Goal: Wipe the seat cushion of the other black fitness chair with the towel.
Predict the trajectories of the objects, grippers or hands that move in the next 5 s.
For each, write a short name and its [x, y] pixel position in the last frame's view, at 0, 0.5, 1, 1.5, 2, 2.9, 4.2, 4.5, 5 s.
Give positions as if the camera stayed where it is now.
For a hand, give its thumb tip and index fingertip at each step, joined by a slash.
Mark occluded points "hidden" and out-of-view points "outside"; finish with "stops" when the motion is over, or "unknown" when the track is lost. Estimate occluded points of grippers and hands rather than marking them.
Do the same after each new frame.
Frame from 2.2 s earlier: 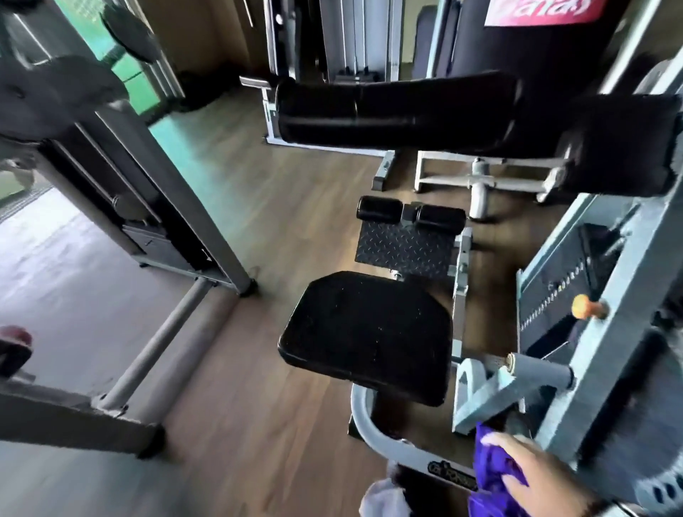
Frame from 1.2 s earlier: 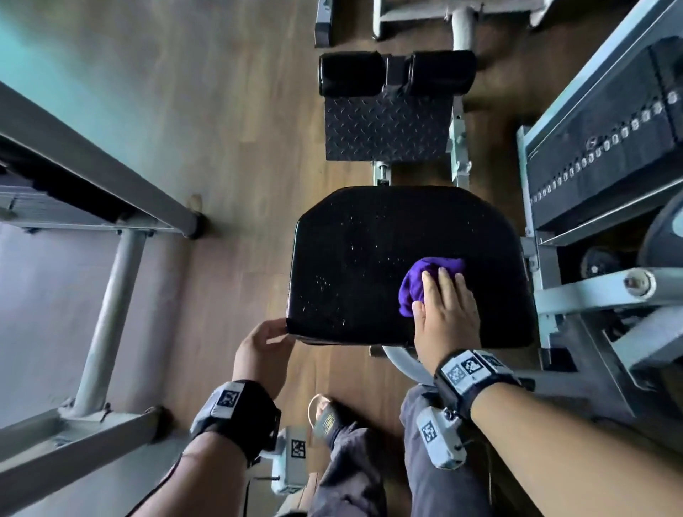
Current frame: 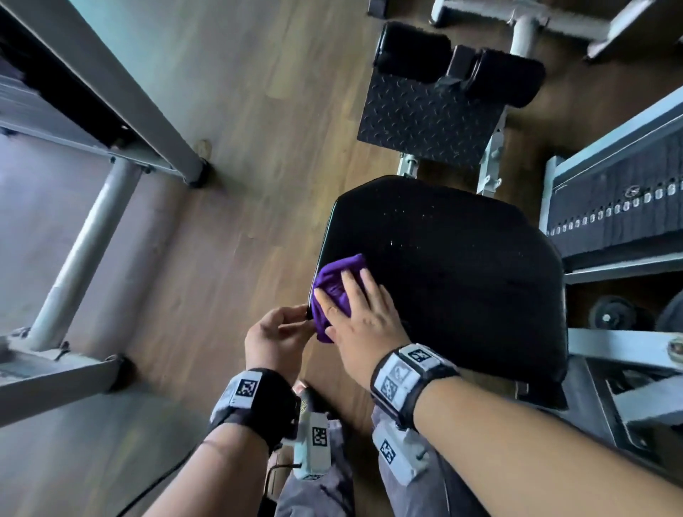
purple towel: [338, 291] [336, 270] [356, 258] [414, 299] [357, 215] [379, 219] [528, 310] [526, 272] [541, 327]
left hand: [315, 326]/[310, 314] [317, 323]/[309, 314] [317, 323]/[319, 285] [361, 292]/[323, 249] [359, 292]/[322, 248] [359, 294]/[326, 247] [357, 292]/[332, 248] [358, 284]/[338, 247] [344, 264]/[339, 234]
right hand: [330, 330]/[321, 290] [334, 286]/[317, 251] [353, 267]/[338, 233] [420, 349]/[405, 294] [352, 220]/[342, 186] [377, 220]/[368, 187] [518, 326]/[515, 290] [520, 273]/[517, 243] [534, 346]/[536, 309]

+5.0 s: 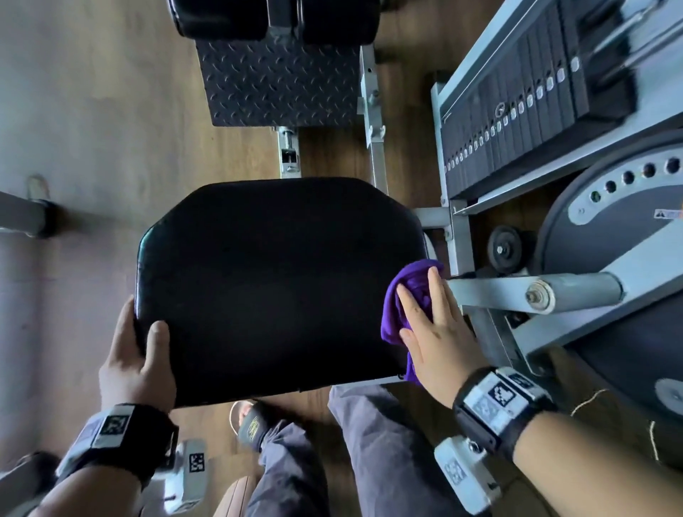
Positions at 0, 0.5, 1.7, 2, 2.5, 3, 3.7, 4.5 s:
purple towel: [411, 309] [406, 270] [348, 332] [341, 329] [326, 362] [361, 300] [283, 280] [308, 332]
left hand: [157, 327]/[141, 292] [155, 328]/[147, 294] [152, 330]/[154, 317] [155, 331]/[158, 308] [151, 330]/[152, 306] [153, 327]/[145, 301] [153, 331]/[136, 297] [157, 326]/[138, 319]
right hand: [407, 332]/[403, 290] [402, 256]/[413, 211] [320, 365]/[324, 319] [339, 365]/[332, 324] [327, 408]/[312, 360] [346, 298]/[346, 256] [255, 317]/[247, 270] [316, 304]/[333, 254]

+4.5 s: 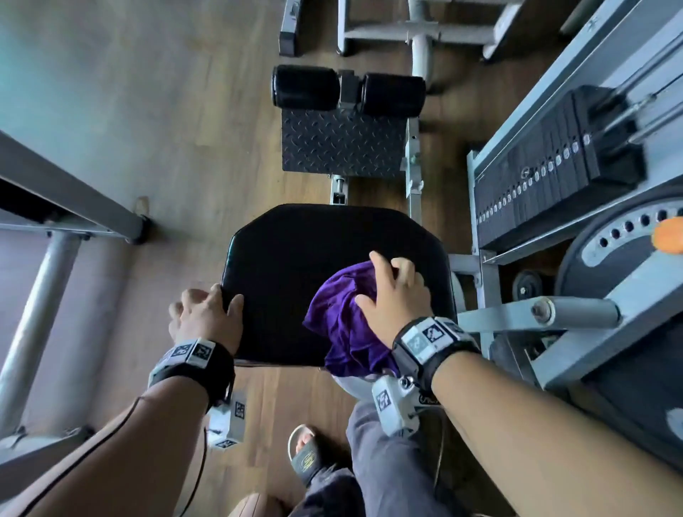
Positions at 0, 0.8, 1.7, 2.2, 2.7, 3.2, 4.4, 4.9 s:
purple towel: [347, 317] [406, 284] [380, 316] [366, 299] [401, 289] [264, 311] [265, 246] [284, 247]
left hand: [236, 296]/[221, 292] [393, 237]/[399, 231] [335, 336]/[335, 324] [237, 345]/[216, 321] [220, 350]/[217, 339] [222, 349]/[216, 338] [222, 327]/[218, 314] [214, 301]/[227, 302]
right hand: [356, 294]/[374, 259] [418, 280]/[424, 254] [413, 313]/[412, 298] [331, 304]/[384, 278] [394, 307]/[406, 272] [265, 345]/[271, 303] [266, 275]/[265, 237] [277, 262]/[281, 221]

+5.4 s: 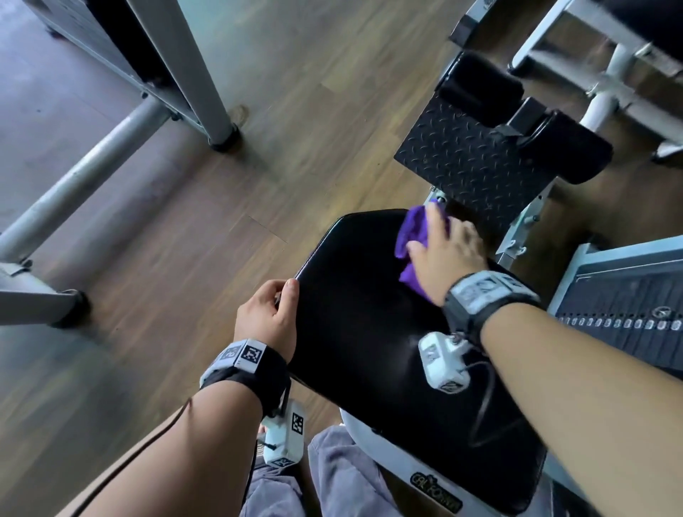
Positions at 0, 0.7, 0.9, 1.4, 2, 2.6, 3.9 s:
purple towel: [418, 247] [324, 259] [337, 247] [341, 249] [394, 236] [437, 250] [485, 284]
left hand: [289, 280]/[297, 292] [283, 282]/[282, 310] [283, 283]/[284, 311] [281, 284]/[278, 315] [284, 285]/[275, 315] [285, 284]/[272, 314] [283, 283]/[265, 318]
right hand: [415, 246]/[433, 210] [315, 266]/[313, 230] [323, 244]/[321, 222] [320, 234]/[324, 220] [371, 219]/[385, 208] [414, 234]/[429, 218] [469, 264]/[476, 251]

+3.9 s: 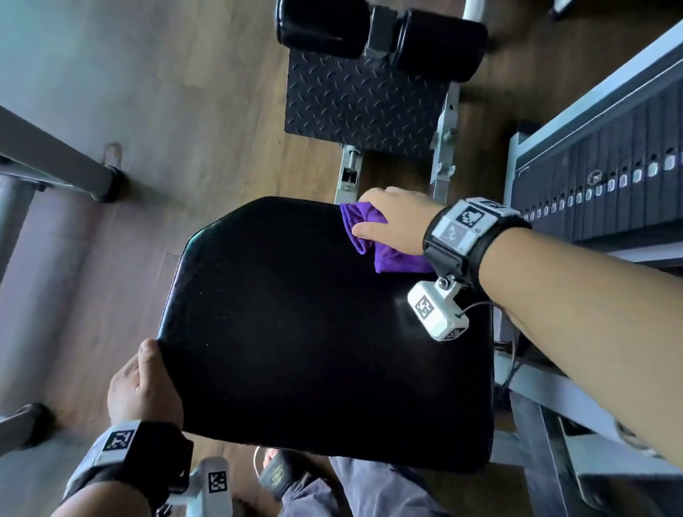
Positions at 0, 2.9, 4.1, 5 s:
purple towel: [382, 239] [358, 388] [372, 373] [334, 342]
left hand: [148, 340]/[151, 384] [146, 348]/[170, 371] [144, 344]/[147, 382] [145, 346]/[149, 381]
right hand: [353, 226]/[364, 206] [343, 425]/[359, 365] [352, 421]/[366, 348] [325, 388]/[325, 317]

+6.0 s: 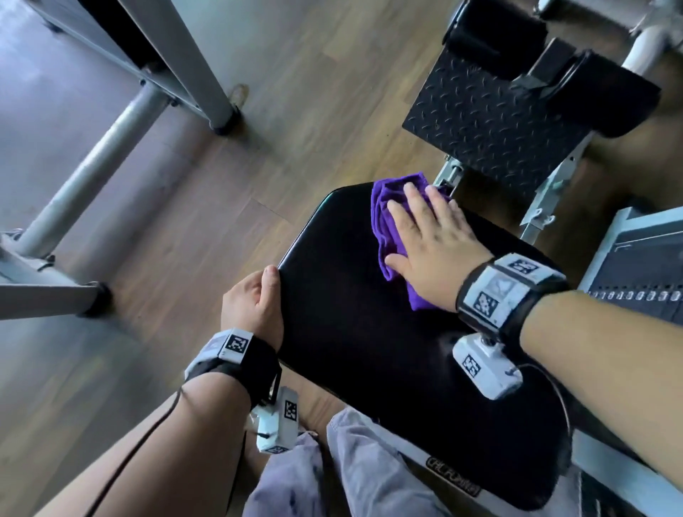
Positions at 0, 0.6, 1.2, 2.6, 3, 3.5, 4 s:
purple towel: [403, 232] [354, 224] [380, 290] [341, 335] [512, 377] [297, 262] [499, 282]
left hand: [271, 268]/[260, 300] [269, 267]/[263, 300] [259, 343]/[265, 295] [252, 334]/[266, 302] stops
right hand: [388, 261]/[397, 205] [334, 233]/[349, 182] [349, 303]/[379, 254] [321, 362]/[346, 309] [482, 368]/[526, 338] [271, 272]/[287, 224] [492, 268]/[526, 239]

